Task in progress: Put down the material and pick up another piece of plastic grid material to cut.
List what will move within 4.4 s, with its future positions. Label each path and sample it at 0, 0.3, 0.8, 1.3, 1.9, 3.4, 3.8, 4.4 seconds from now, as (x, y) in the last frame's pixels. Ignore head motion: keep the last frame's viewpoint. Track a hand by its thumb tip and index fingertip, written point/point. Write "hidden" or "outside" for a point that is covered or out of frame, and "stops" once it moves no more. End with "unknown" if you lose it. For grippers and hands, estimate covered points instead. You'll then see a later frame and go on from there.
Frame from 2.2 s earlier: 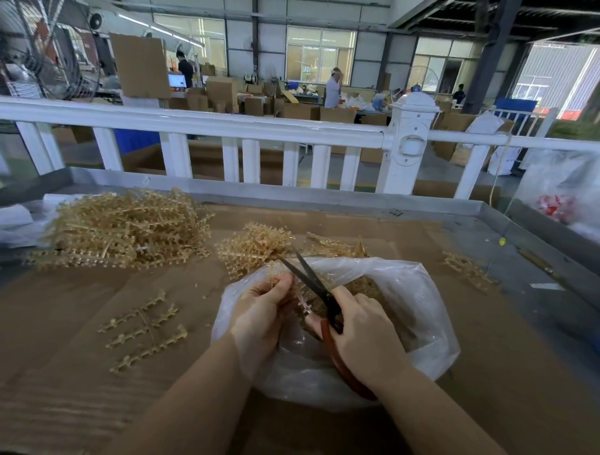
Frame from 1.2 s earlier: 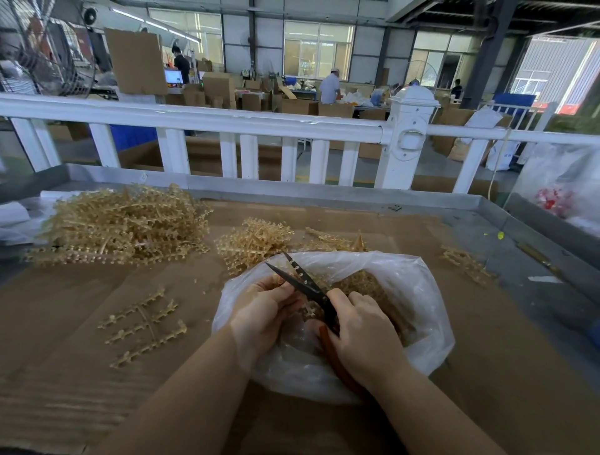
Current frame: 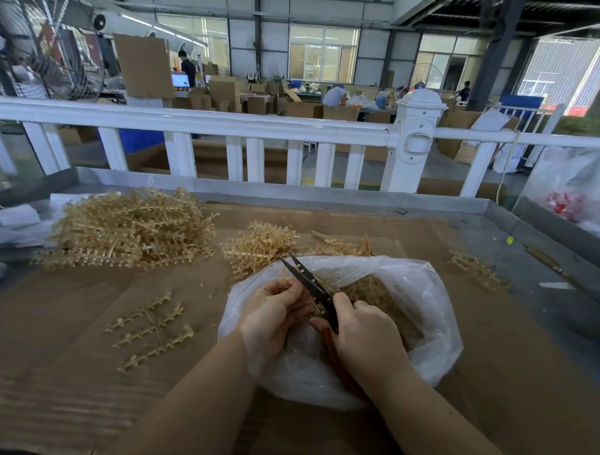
scissors with black blades and red-brown handles: (330, 310) (330, 310) (332, 309) (331, 309) (352, 299) (341, 306) (342, 307) (348, 308)
gold plastic grid sprig: (303, 289) (305, 289) (304, 288) (305, 288) (296, 279) (296, 266) (303, 270) (304, 271)
left hand: (304, 283)/(302, 287) (304, 284)/(302, 288) (307, 285)/(306, 288) (309, 285)/(306, 290) (286, 278)/(300, 272) (285, 262)/(286, 256) (286, 265)/(280, 257) (296, 278)/(286, 259)
right hand: (312, 323)/(337, 312) (313, 319)/(337, 309) (314, 322)/(339, 308) (313, 323)/(340, 311) (325, 299)/(340, 297) (312, 313)/(329, 306) (315, 317)/(329, 304) (320, 312)/(334, 312)

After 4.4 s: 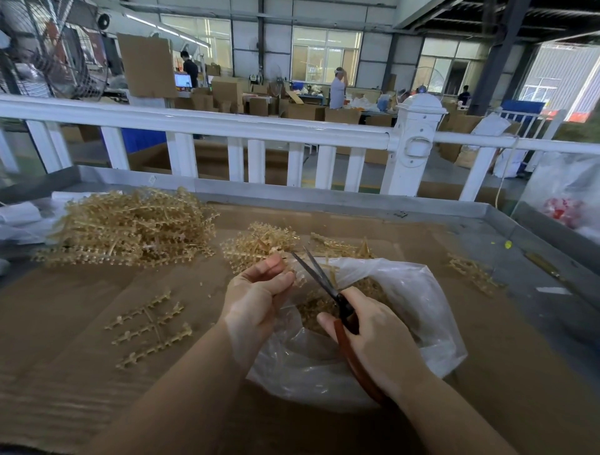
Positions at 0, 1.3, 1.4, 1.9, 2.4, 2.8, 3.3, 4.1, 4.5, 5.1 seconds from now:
scissors with black blades and red-brown handles: (345, 310) (333, 317) (333, 316) (334, 314) (336, 317) (339, 304) (327, 311) stops
gold plastic grid sprig: (303, 272) (302, 270) (301, 270) (304, 272) (307, 273) (304, 277) (307, 282) (310, 283) (312, 283) (314, 280)
left hand: (294, 279)/(285, 260) (285, 276)/(280, 251) (286, 275)/(281, 252) (291, 276)/(285, 254) (295, 285)/(287, 263) (297, 277)/(298, 274) (288, 284)/(295, 277) (296, 293)/(298, 288) (298, 296)/(305, 288) (303, 293)/(306, 289)
right hand: (318, 313)/(331, 314) (307, 326)/(323, 317) (307, 325)/(324, 317) (306, 317)/(326, 318) (311, 317)/(333, 321) (311, 303)/(333, 308) (305, 317)/(320, 299) (305, 319)/(319, 304) (306, 316)/(321, 302) (305, 313)/(322, 302)

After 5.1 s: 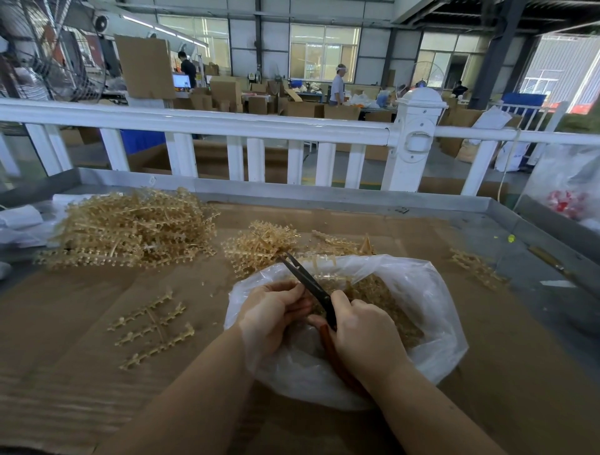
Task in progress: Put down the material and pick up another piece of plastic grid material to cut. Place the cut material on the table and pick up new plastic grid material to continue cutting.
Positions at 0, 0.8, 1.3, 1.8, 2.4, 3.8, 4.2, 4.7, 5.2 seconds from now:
scissors with black blades and red-brown handles: (329, 308) (361, 296) (364, 294) (375, 288) (366, 294) (364, 296) (364, 296) (360, 299) (359, 299)
gold plastic grid sprig: (316, 278) (308, 280) (309, 275) (320, 239) (331, 243) stops
left hand: (305, 290)/(308, 287) (294, 284)/(298, 280) (292, 281)/(291, 275) (310, 251)/(311, 241) (299, 233)/(301, 246) (282, 248)/(267, 257) (288, 251)/(263, 241) (273, 236)/(263, 246) (266, 246)/(259, 236)
right hand: (307, 310)/(325, 299) (343, 299)/(356, 283) (346, 302)/(363, 283) (355, 290)/(371, 284) (349, 303)/(366, 288) (346, 302)/(361, 288) (347, 301)/(361, 285) (344, 303)/(358, 287) (342, 302)/(356, 288)

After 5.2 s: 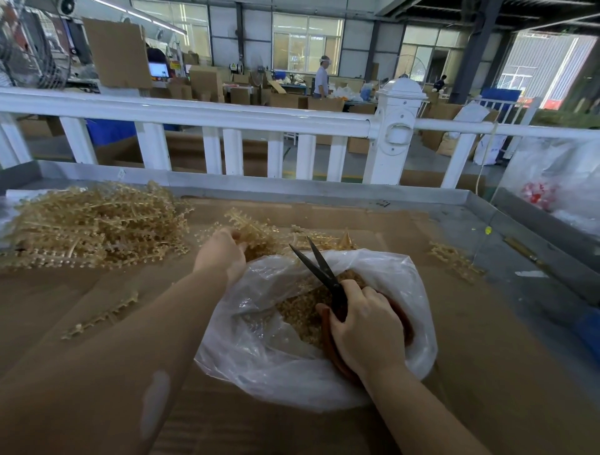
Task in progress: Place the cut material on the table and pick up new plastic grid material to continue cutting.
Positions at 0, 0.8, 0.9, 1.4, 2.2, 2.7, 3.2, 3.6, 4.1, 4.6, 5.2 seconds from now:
gold plastic grid sprig: (231, 235) (231, 231) (232, 227) (214, 213) (272, 250) (303, 290) (292, 285) (286, 282) (281, 271) (282, 271) (276, 262)
left hand: (242, 242)/(235, 232) (251, 242)/(244, 242) (245, 234)/(244, 230) (230, 207)/(232, 204) (247, 212)/(281, 238) (290, 248)/(293, 267) (284, 293)/(280, 271) (270, 311)/(281, 264) (284, 268)/(269, 259) (286, 273)/(282, 269) (292, 270)/(270, 266)

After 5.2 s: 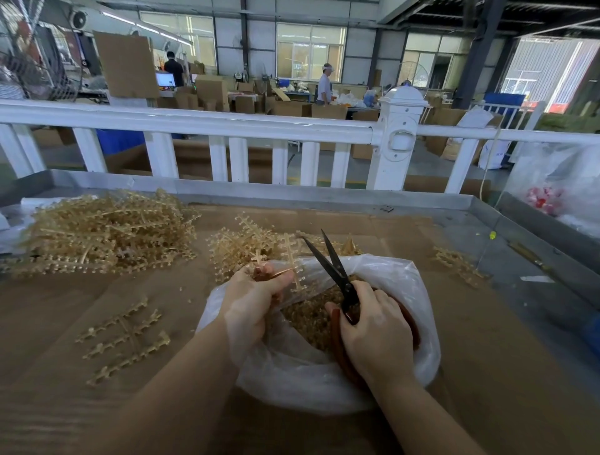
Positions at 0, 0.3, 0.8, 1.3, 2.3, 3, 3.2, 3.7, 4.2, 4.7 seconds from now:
scissors with black blades and red-brown handles: (350, 293) (350, 294) (350, 292) (350, 292) (329, 310) (328, 309) (327, 310) (327, 312) (323, 308) (320, 305)
gold plastic grid sprig: (281, 267) (280, 266) (279, 267) (280, 269) (270, 275) (274, 275) (275, 276) (275, 278) stops
left hand: (296, 275)/(275, 272) (292, 273)/(271, 272) (295, 278)/(287, 268) (295, 271)/(289, 269) (283, 275)/(284, 267) (290, 274)/(290, 268) (289, 276)/(290, 274) (291, 276)/(293, 272) (295, 280)/(296, 275) (297, 283)/(299, 280)
right hand: (331, 303)/(348, 286) (332, 304)/(348, 287) (332, 302)/(348, 284) (330, 304)/(349, 285) (304, 316)/(313, 299) (300, 312)/(318, 307) (300, 312)/(318, 307) (301, 315)/(319, 309) (297, 309)/(314, 303) (294, 307)/(314, 303)

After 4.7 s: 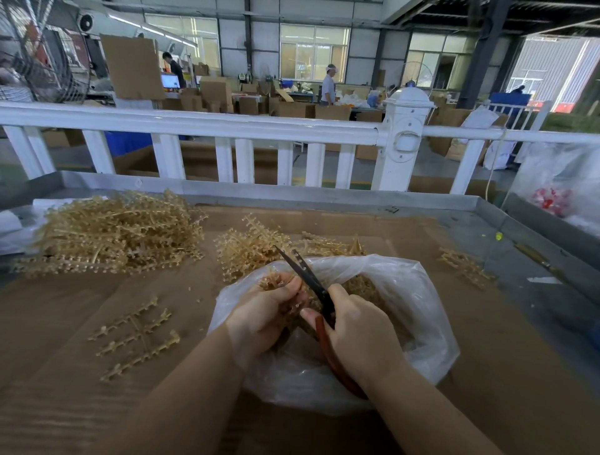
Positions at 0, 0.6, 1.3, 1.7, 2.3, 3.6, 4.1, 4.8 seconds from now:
gold plastic grid sprig: (286, 280) (286, 280) (290, 281) (291, 281) (288, 282) (282, 287) (283, 283) (271, 270)
left hand: (304, 283)/(305, 281) (307, 289)/(317, 287) (309, 298)/(311, 294) (312, 298)/(309, 289) (310, 298)/(307, 288) (295, 302)/(306, 286) (300, 288)/(303, 282) (286, 270)/(274, 263)
right hand: (301, 307)/(321, 303) (302, 303)/(319, 301) (305, 301)/(322, 298) (308, 299)/(324, 298) (312, 299)/(330, 305) (304, 314)/(323, 310) (308, 314)/(326, 310) (308, 318)/(324, 313)

